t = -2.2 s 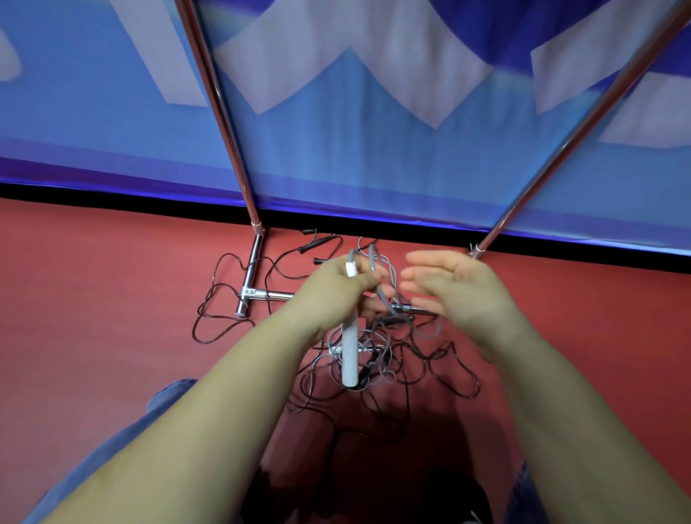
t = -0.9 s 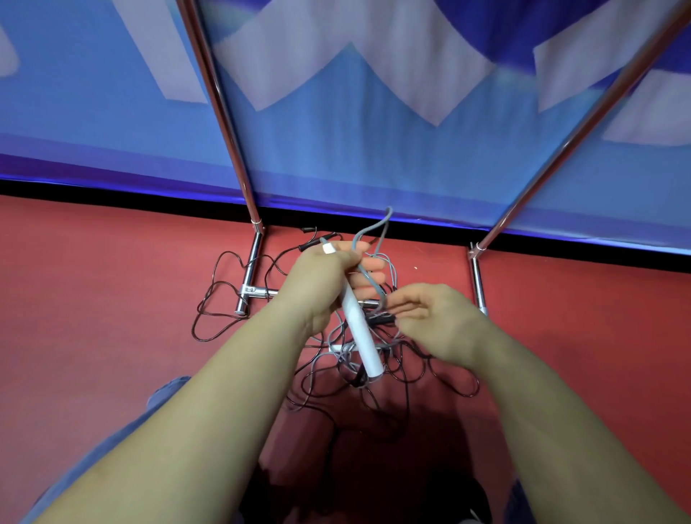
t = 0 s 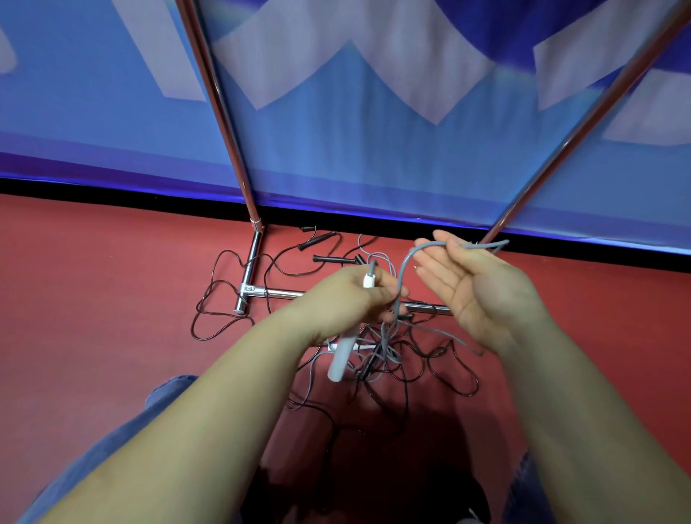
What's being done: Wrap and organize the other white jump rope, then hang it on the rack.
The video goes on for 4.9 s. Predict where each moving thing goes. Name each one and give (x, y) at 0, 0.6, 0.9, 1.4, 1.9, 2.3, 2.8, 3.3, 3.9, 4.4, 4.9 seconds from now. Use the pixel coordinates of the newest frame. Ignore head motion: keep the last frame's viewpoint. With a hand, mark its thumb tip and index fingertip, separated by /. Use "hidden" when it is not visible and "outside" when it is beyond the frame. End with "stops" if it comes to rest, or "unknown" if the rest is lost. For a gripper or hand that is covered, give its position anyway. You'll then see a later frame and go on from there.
white-handled jump rope with gray cord: (348, 341) (364, 314) (351, 322) (350, 330) (364, 312) (352, 334) (357, 321) (357, 318) (352, 334) (364, 322) (354, 331)
left hand: (394, 289)/(401, 298) (358, 232)/(369, 236) (373, 260)/(388, 256) (394, 273)/(401, 280) (366, 237)/(382, 235) (405, 283)/(415, 286) (371, 245)/(378, 251) (368, 249)/(383, 241) (388, 283)/(396, 289) (380, 251)/(393, 254) (395, 285)/(407, 289)
right hand: (443, 241)/(430, 232) (396, 303)/(396, 314) (411, 268)/(399, 272) (434, 240)/(416, 241) (385, 306)/(395, 306) (436, 245)/(427, 247) (390, 322)/(384, 315) (413, 266)/(404, 277) (413, 264)/(408, 252) (391, 300)/(395, 311) (418, 255)/(404, 267)

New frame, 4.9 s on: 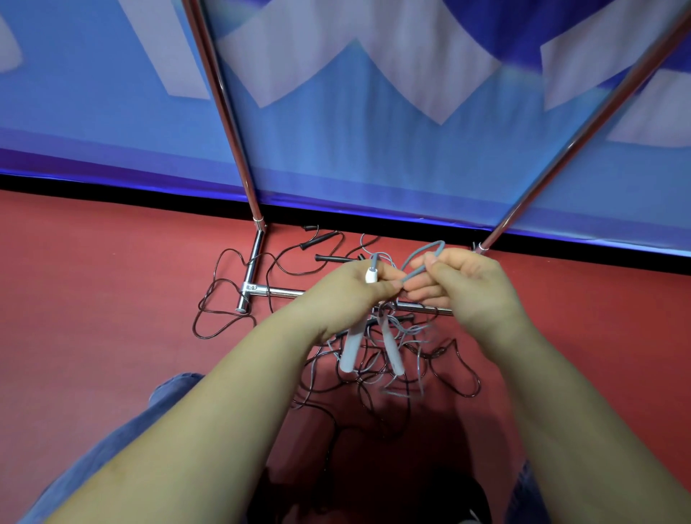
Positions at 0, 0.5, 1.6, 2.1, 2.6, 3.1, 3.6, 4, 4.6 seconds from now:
white-handled jump rope with gray cord: (357, 332) (371, 323) (383, 333) (358, 340) (429, 280) (410, 248) (345, 210) (369, 284) (420, 281)
left hand: (399, 286)/(411, 289) (386, 252)/(400, 253) (414, 276)/(419, 291) (423, 297)/(406, 311) (410, 308)/(422, 307) (414, 273)/(416, 284) (358, 215)/(374, 231) (357, 309)/(346, 309) (406, 327)/(415, 328)
right hand: (423, 255)/(409, 267) (391, 319)/(390, 322) (409, 258)/(409, 278) (404, 249)/(395, 284) (511, 217)/(495, 240) (471, 222)/(450, 255) (379, 280)/(389, 319) (396, 270)/(411, 295) (495, 196)/(422, 251)

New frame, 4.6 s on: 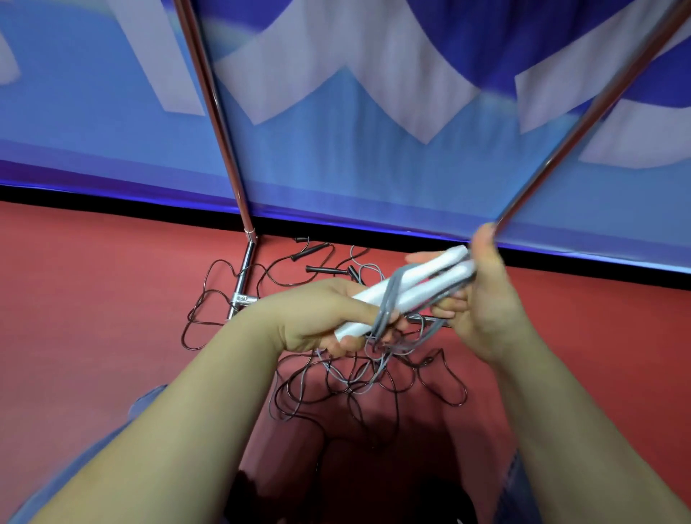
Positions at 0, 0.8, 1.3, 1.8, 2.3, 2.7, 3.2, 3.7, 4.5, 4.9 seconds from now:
white-handled jump rope with gray cord: (405, 292) (412, 276) (374, 262) (388, 327) (413, 319) (394, 271) (383, 316) (404, 335) (379, 280) (370, 293)
left hand: (392, 336)/(401, 337) (393, 265)/(387, 268) (332, 224)/(351, 241) (366, 288)/(365, 311) (382, 276)/(411, 287) (353, 257)/(363, 272) (370, 270)/(371, 299) (379, 277)/(400, 284) (337, 239)/(334, 262) (354, 251)/(346, 270)
right hand: (471, 215)/(406, 264) (466, 236)/(440, 252) (343, 297)/(344, 324) (374, 303)/(377, 304) (378, 275)/(378, 337) (358, 289)/(348, 335) (381, 289)/(383, 297) (386, 294)/(389, 338) (349, 311)/(346, 335) (370, 297)/(379, 303)

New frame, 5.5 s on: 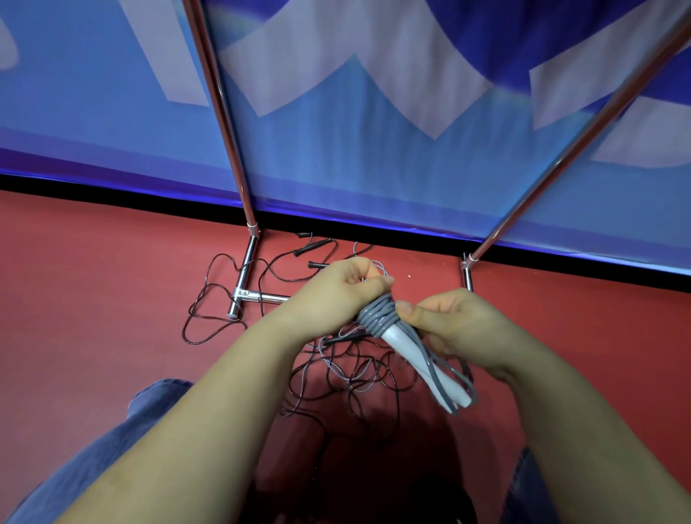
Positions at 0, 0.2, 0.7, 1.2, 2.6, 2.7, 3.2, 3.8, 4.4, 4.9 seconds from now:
white-handled jump rope with gray cord: (402, 339) (413, 320) (405, 286) (374, 286) (402, 288) (401, 286) (395, 275) (380, 271) (378, 286) (386, 316)
left hand: (398, 277)/(375, 293) (391, 264)/(377, 280) (369, 241)/(363, 261) (345, 239)/(340, 257) (371, 233)/(356, 254) (368, 231)/(353, 253) (356, 225)/(352, 250) (340, 231)/(338, 253) (351, 245)/(344, 261) (372, 254)/(354, 268)
right hand: (391, 308)/(412, 343) (400, 283)/(407, 322) (389, 296)/(379, 309) (368, 303)/(386, 320) (402, 285)/(398, 305) (400, 274)/(397, 303) (383, 292)/(359, 297) (383, 292)/(389, 305) (382, 298)/(409, 293) (395, 301)/(409, 334)

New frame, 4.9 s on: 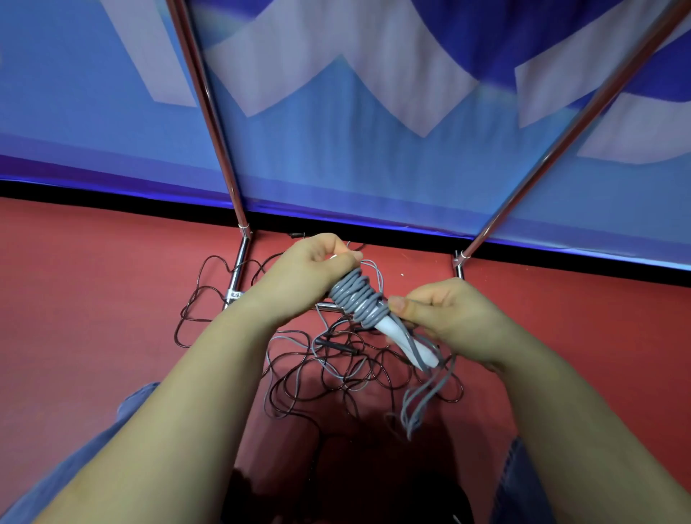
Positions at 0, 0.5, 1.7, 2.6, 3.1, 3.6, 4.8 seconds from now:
white-handled jump rope with gray cord: (376, 313) (393, 278) (386, 295) (355, 265) (376, 281) (384, 292) (393, 258)
left hand: (360, 253)/(342, 267) (358, 231)/(348, 251) (364, 239)/(350, 254) (313, 220)/(311, 235) (347, 233)/(337, 251) (353, 237)/(341, 256) (365, 230)/(354, 249)
right hand: (383, 299)/(399, 331) (409, 245)/(398, 299) (410, 276)/(408, 320) (373, 294)/(399, 321) (402, 274)/(412, 292) (404, 279)/(411, 320) (426, 240)/(427, 270)

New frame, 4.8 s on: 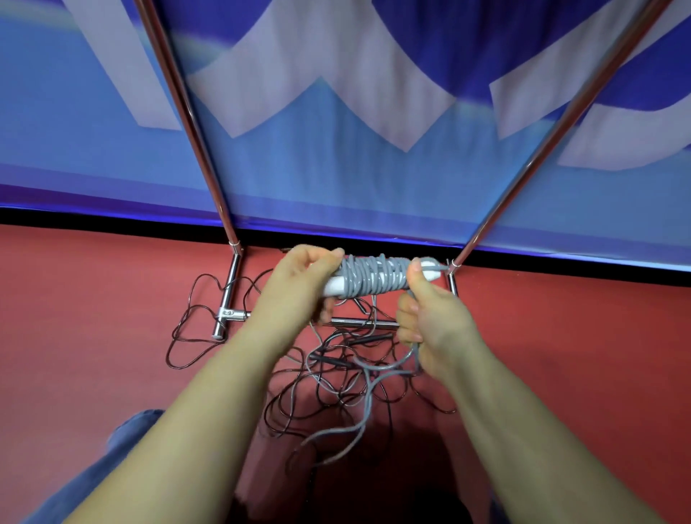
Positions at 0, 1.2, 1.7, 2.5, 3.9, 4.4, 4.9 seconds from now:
white-handled jump rope with gray cord: (376, 277) (342, 280) (385, 348) (342, 259) (389, 386) (378, 289) (344, 285)
left hand: (346, 250)/(336, 269) (359, 310)/(333, 295) (371, 386)/(374, 361) (370, 286)/(364, 279) (360, 422)/(385, 395) (378, 338)/(388, 308) (339, 323)/(341, 306)
right hand: (408, 257)/(409, 286) (389, 284)/(400, 308) (398, 282)/(419, 310) (390, 285)/(366, 280) (373, 339)/(392, 348) (398, 283)/(398, 292) (389, 289)/(384, 305)

